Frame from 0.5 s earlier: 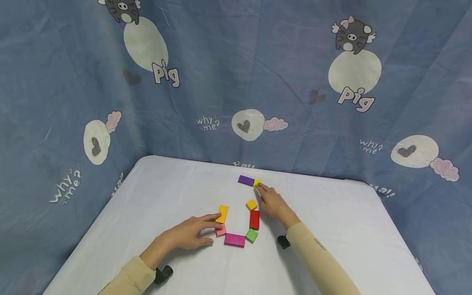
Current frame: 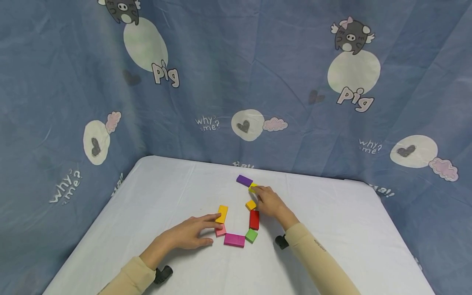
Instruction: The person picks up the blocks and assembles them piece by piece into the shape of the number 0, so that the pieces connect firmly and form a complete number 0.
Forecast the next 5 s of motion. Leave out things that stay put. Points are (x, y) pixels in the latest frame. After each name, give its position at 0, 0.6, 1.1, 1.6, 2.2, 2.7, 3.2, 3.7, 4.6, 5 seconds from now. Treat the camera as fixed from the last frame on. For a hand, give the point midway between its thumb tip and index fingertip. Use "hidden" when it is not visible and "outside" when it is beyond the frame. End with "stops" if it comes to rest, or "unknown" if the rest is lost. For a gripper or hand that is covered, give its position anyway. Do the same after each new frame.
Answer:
right hand: (247, 193) (251, 189) (246, 209) (240, 238) (239, 245) (237, 247) unknown

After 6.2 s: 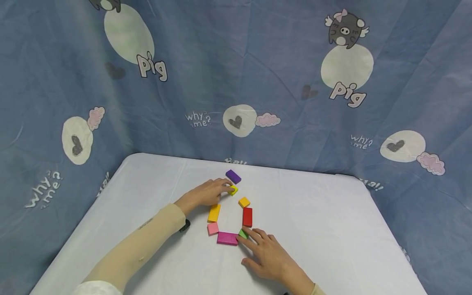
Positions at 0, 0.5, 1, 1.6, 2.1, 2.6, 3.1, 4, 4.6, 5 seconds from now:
small bright yellow square block: (233, 190) (230, 192) (226, 194) (224, 197) (223, 198) stops
left hand: (221, 192) (218, 194) (214, 196) (212, 199) (211, 200) (210, 201) (210, 202) (212, 183) (219, 180) (221, 180)

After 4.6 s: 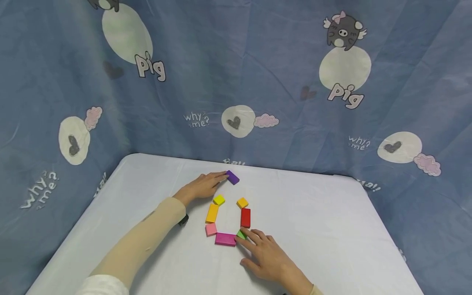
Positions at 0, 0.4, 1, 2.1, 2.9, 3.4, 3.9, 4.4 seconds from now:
purple rectangular block: (232, 177) (231, 178) (230, 180) (228, 184) (228, 188) (229, 191) (230, 194) hidden
left hand: (217, 180) (220, 181) (219, 181) (219, 184) (217, 185) (218, 187) (219, 190) unknown

